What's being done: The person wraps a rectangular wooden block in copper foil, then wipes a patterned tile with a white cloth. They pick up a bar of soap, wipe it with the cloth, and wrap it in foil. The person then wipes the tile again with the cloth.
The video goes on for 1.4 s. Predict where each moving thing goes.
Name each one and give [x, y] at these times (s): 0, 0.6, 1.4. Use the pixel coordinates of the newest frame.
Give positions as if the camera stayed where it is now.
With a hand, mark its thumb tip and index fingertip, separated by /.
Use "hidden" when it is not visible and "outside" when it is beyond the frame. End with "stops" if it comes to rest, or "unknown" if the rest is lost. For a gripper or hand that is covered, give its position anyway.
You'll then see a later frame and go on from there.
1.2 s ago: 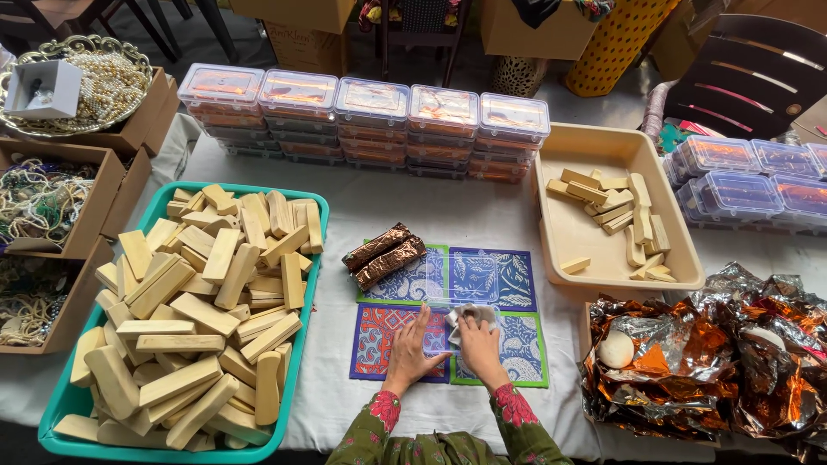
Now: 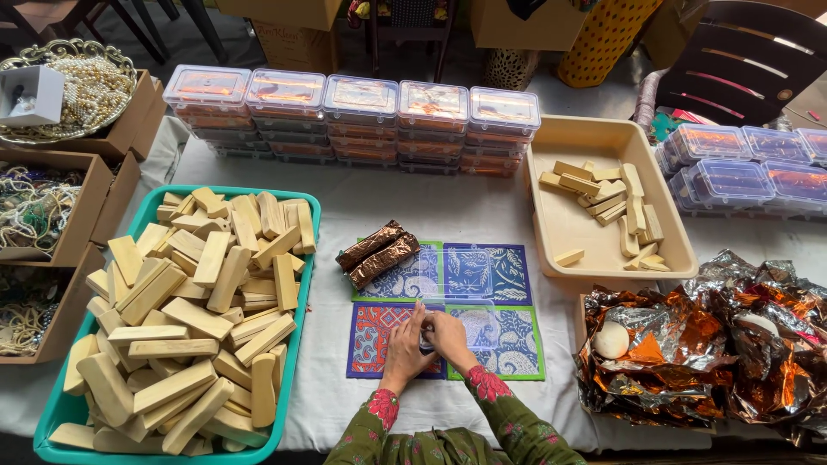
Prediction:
white cloth: [428, 332] [458, 327] [430, 333]
right hand: [426, 331]/[423, 323] [462, 328]/[467, 312] [426, 329]/[433, 321]

